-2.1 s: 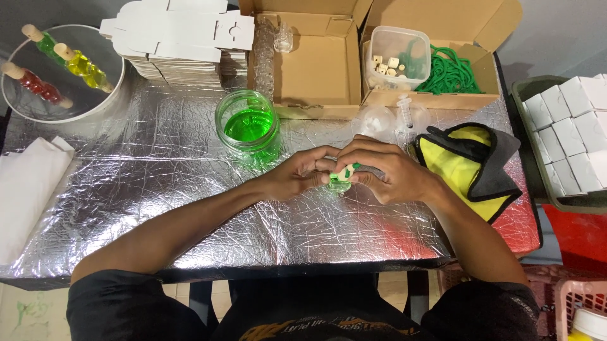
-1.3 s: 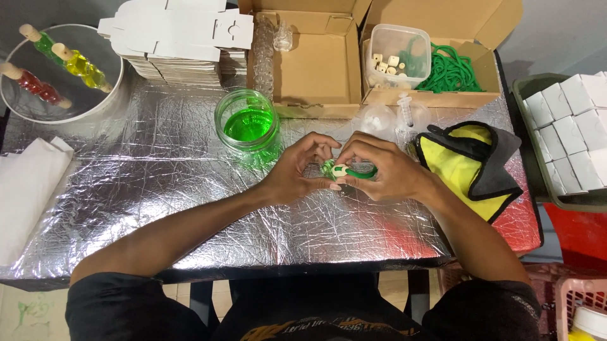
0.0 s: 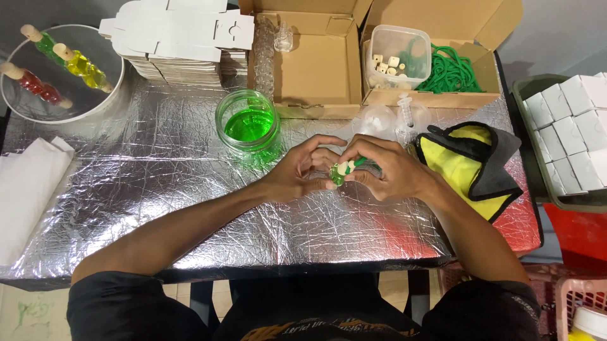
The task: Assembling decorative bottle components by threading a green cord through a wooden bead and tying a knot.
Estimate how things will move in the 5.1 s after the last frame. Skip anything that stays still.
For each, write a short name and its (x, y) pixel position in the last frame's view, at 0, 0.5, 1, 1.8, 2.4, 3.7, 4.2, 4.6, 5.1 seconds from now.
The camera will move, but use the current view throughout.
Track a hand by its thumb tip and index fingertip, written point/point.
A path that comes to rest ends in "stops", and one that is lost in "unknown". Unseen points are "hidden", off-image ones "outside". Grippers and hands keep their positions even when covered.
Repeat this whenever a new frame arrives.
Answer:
small green glass bottle with wooden cap: (340, 172) (340, 169) (337, 193) (340, 180) (334, 169) (330, 166) stops
green cord with wooden bead: (358, 163) (361, 163) (360, 185) (365, 177) (363, 149) (355, 160) (355, 158) (362, 150) (363, 162)
left hand: (335, 186)/(345, 140) (335, 188)/(346, 163) (337, 208)/(352, 198) (344, 202)/(344, 182) (343, 182)/(348, 168) (334, 173)/(341, 130) (331, 172)/(345, 142) (336, 172)/(348, 146) (339, 177)/(340, 147)
right hand: (347, 175)/(341, 162) (345, 177)/(347, 163) (341, 196)/(345, 192) (342, 184)/(353, 181) (351, 146)/(353, 157) (341, 168)/(333, 152) (342, 164)/(333, 159) (348, 157)/(340, 152) (345, 165)/(339, 159)

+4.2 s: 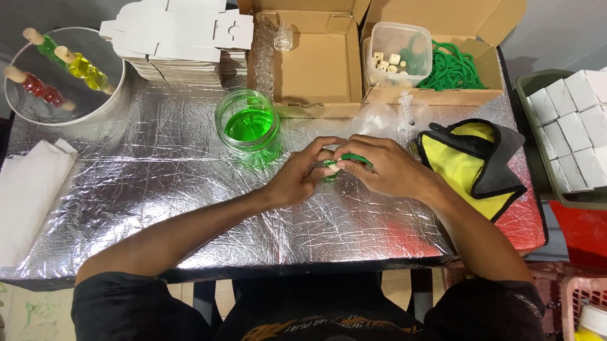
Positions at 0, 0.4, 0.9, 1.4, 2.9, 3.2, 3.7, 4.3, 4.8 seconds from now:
small green glass bottle with wooden cap: (330, 169) (330, 168) (328, 166) (322, 164) (321, 166) (322, 167) (328, 180) (330, 187) (322, 187)
green cord with wooden bead: (355, 157) (361, 149) (362, 161) (346, 154) (367, 150) (366, 148) (361, 142) (363, 137) (364, 137)
left hand: (330, 172)/(344, 141) (335, 171)/(347, 145) (339, 177)/(340, 146) (334, 173)/(338, 147) (339, 169)/(340, 161) (338, 170)/(338, 161) (332, 171)/(336, 163) (339, 186)/(348, 169) (336, 178)/(343, 174)
right hand: (341, 164)/(332, 159) (347, 157)/(339, 152) (344, 165)/(338, 159) (349, 155)/(339, 148) (351, 169)/(341, 144) (355, 156)/(349, 152) (358, 141)/(354, 136) (366, 143)/(365, 133) (366, 134)/(370, 115)

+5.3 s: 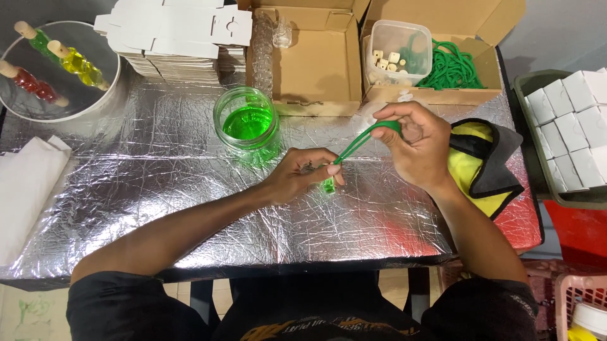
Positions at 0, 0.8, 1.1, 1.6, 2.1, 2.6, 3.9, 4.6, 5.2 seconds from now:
green cord with wooden bead: (366, 134) (373, 140) (346, 138) (393, 142) (344, 127) (353, 159) (354, 160) (362, 159) (400, 144)
left hand: (336, 169)/(345, 172) (341, 195)/(342, 190) (343, 189)/(342, 191) (343, 191)/(342, 187) (340, 179)/(339, 178) (344, 184)/(340, 160) (341, 170)/(347, 168) (341, 177)/(342, 175) (341, 175)/(342, 168)
right hand: (374, 126)/(379, 111) (393, 111)/(396, 104) (391, 114)/(391, 113) (474, 86)/(462, 91) (414, 105)/(431, 93) (343, 169)/(332, 148) (353, 155)/(353, 161) (373, 149)/(368, 154) (494, 105)/(486, 107)

